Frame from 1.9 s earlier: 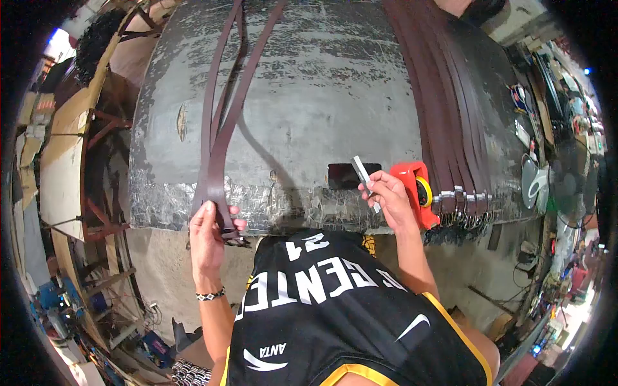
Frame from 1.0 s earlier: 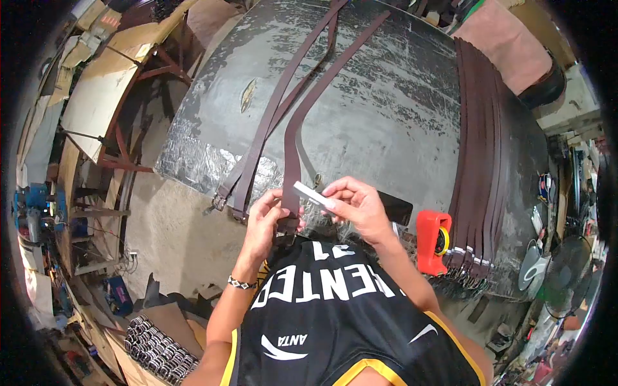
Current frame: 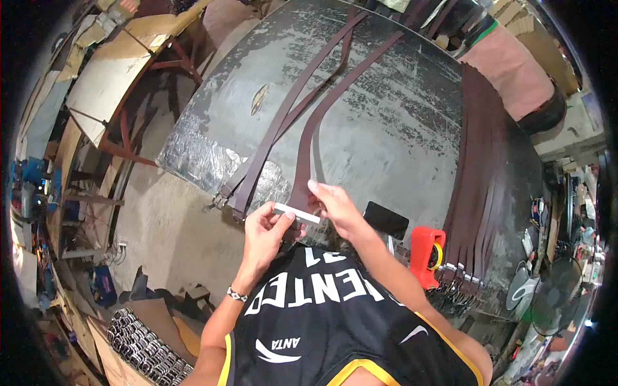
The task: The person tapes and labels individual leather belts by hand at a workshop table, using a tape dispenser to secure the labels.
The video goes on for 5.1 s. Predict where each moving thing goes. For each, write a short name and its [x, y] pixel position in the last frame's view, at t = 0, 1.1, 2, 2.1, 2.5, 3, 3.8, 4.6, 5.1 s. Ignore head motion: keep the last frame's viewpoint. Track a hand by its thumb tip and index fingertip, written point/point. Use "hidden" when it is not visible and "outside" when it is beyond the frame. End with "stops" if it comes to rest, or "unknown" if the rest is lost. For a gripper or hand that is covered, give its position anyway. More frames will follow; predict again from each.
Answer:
brown leather belt: [313, 124] [416, 38] [369, 112] [364, 119] [367, 125] [372, 135] [375, 140] stops
white paper label strip: [297, 213] [331, 160] [315, 198] [315, 197] [316, 198] [322, 200] [333, 206] [335, 201] [335, 207]
left hand: [291, 214]/[293, 215] [324, 158]/[324, 162] [311, 196]/[312, 199] [310, 196]/[312, 199] [315, 200]/[317, 203] [321, 201]/[325, 203] [332, 205]/[334, 212] [323, 205]/[322, 200] [329, 207]/[326, 207]

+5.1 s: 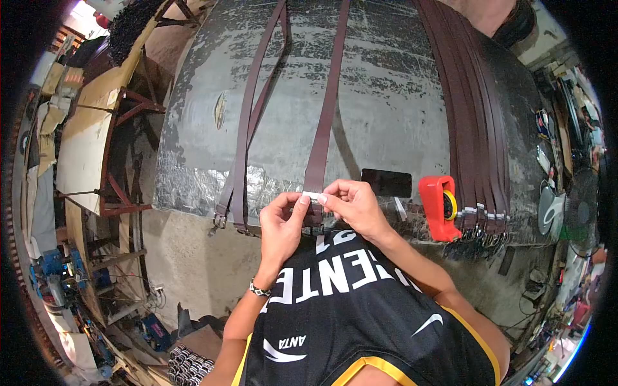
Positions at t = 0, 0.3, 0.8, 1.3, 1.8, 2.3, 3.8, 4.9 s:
brown leather belt: [328, 111] [327, 111] [328, 108] [309, 96] [303, 78] [304, 86] [303, 90] [301, 90]
white paper label strip: [313, 196] [313, 197] [305, 190] [290, 163] [294, 153] [302, 164] [307, 165] [310, 168]
left hand: [306, 198]/[306, 198] [305, 199]/[307, 199] [297, 192]/[304, 192] [281, 167]/[293, 165] [293, 154]/[310, 160] [294, 169]/[303, 171] [308, 189]/[302, 183] [304, 170]/[307, 173]
right hand: [322, 199]/[322, 201] [323, 202]/[324, 205] [323, 193]/[318, 194] [298, 154]/[285, 154] [301, 145]/[308, 153] [312, 163]/[315, 168] [316, 164]/[321, 169] [317, 170]/[330, 176]

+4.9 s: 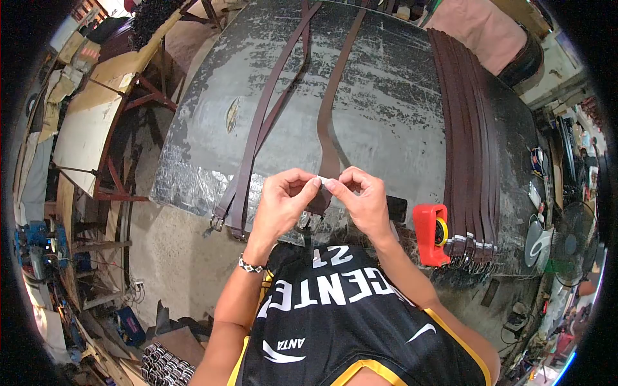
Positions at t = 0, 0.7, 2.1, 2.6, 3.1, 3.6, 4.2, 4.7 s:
brown leather belt: [325, 108] [332, 110] [341, 109] [340, 114] [336, 117] [334, 117] [340, 116] [343, 136]
white paper label strip: [323, 180] [324, 183] [333, 187] [333, 188] [329, 187] [327, 186] [327, 183] [302, 171]
left hand: [319, 181]/[320, 185] [321, 185]/[321, 188] [324, 186]/[324, 192] [325, 188]/[325, 193] [322, 191]/[324, 190] [322, 199]/[325, 193] [324, 195]/[326, 190] [295, 179]/[295, 176]
right hand: [329, 183]/[340, 191] [333, 187]/[339, 195] [339, 195]/[344, 202] [338, 194]/[346, 202] [336, 189]/[336, 189] [335, 189]/[336, 188] [333, 186]/[335, 187] [391, 211]/[385, 212]

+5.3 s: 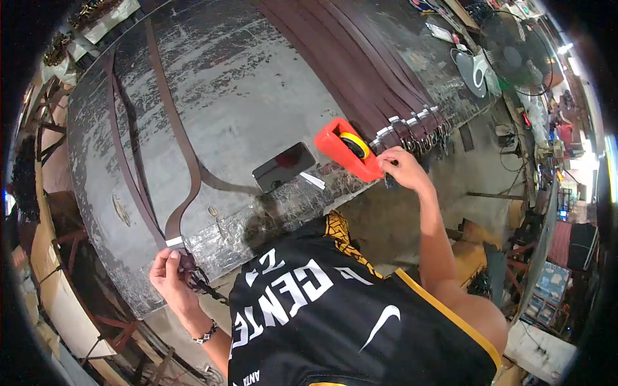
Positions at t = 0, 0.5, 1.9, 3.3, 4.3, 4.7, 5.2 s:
brown leather belt: [185, 147] [190, 140] [192, 143] [151, 190] [153, 191] [154, 190] [150, 194]
white paper label strip: [175, 241] [178, 236] [182, 232] [202, 239] [208, 237] [209, 237] [197, 240]
left hand: [173, 252]/[174, 252] [176, 247]/[177, 247] [180, 242]/[181, 242] [209, 248]/[210, 248] [213, 246]/[213, 244] [215, 247]/[217, 246] [202, 250]/[204, 248]
right hand: [382, 163]/[381, 161] [383, 162]/[381, 163] [389, 172]/[385, 174] [202, 244]/[186, 223] [208, 237]/[197, 219] [210, 236]/[200, 215] [201, 242]/[183, 212]

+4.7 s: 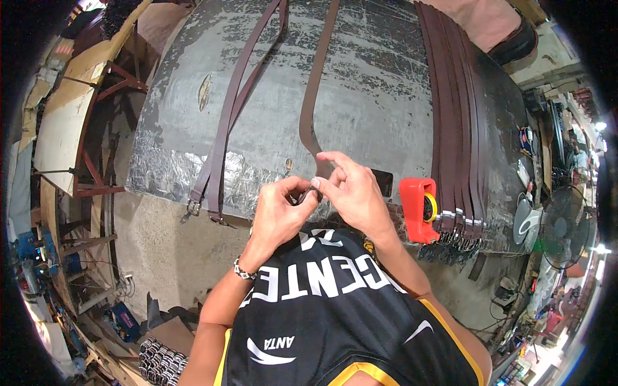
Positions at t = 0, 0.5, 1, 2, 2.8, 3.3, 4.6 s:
brown leather belt: [308, 106] [310, 106] [310, 103] [313, 95] stops
white paper label strip: [316, 181] [311, 175] [305, 171] [302, 171] [300, 175] [305, 174] [313, 177]
left hand: [315, 193]/[311, 193] [305, 185]/[306, 185] [301, 182]/[302, 182] [286, 186]/[289, 175] [296, 180]/[294, 176] [295, 174]/[298, 176] [306, 172]/[306, 182]
right hand: [320, 181]/[324, 159] [319, 179]/[321, 144] [311, 175]/[312, 178] [309, 174]/[311, 178] [306, 177]/[308, 182] [312, 176]/[313, 180] [314, 180]/[316, 184]

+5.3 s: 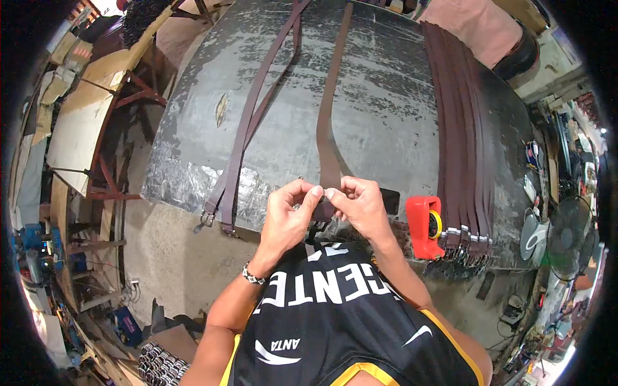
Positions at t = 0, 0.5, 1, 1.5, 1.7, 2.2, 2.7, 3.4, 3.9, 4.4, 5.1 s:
brown leather belt: [325, 111] [326, 111] [325, 112] [326, 111] [327, 111] [328, 110] [326, 112] [328, 111] [319, 127] [326, 122] [334, 120]
white paper label strip: [324, 192] [328, 193] [325, 194] [326, 193] [324, 194] [323, 193] [323, 192] [326, 194] [285, 203] [294, 202] [305, 203]
left hand: [319, 190]/[320, 198] [318, 189]/[320, 197] [313, 189]/[317, 196] [313, 189]/[316, 197] [318, 193]/[318, 197] [314, 193]/[318, 198] [313, 187]/[317, 195] [317, 195]/[334, 213] [287, 214]/[286, 211] [287, 208]/[293, 209] [303, 206]/[305, 210]
right hand: [329, 194]/[327, 194] [328, 196]/[324, 195] [329, 197]/[325, 199] [329, 197]/[326, 198] [327, 196]/[326, 197] [330, 197]/[327, 197] [331, 197]/[328, 199] [337, 197]/[335, 202] [314, 212]/[306, 213] [309, 208]/[306, 213] [324, 192]/[319, 207]

